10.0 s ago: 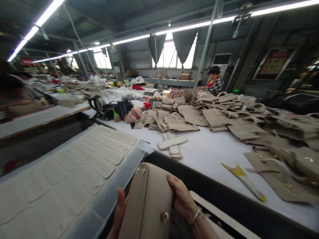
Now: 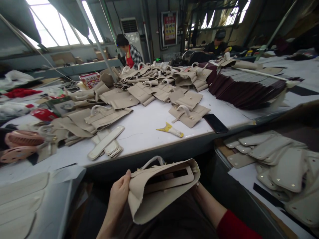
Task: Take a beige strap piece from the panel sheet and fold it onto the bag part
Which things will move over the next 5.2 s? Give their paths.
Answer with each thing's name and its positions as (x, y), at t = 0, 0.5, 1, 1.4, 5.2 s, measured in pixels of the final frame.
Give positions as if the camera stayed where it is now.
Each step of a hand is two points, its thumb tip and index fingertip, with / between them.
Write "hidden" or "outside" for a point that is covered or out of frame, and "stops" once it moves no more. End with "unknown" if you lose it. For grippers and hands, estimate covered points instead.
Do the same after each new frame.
beige handbag body: (162, 189) (167, 179) (160, 180) (159, 178) hidden
left hand: (132, 170)/(135, 179) (135, 173)/(138, 180) (130, 173)/(135, 183) (132, 181)/(129, 194) unknown

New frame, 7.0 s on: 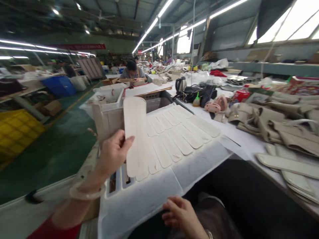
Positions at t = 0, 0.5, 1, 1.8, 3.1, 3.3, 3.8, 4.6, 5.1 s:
beige oblong strap piece: (136, 137) outside hidden hidden outside outside outside outside outside

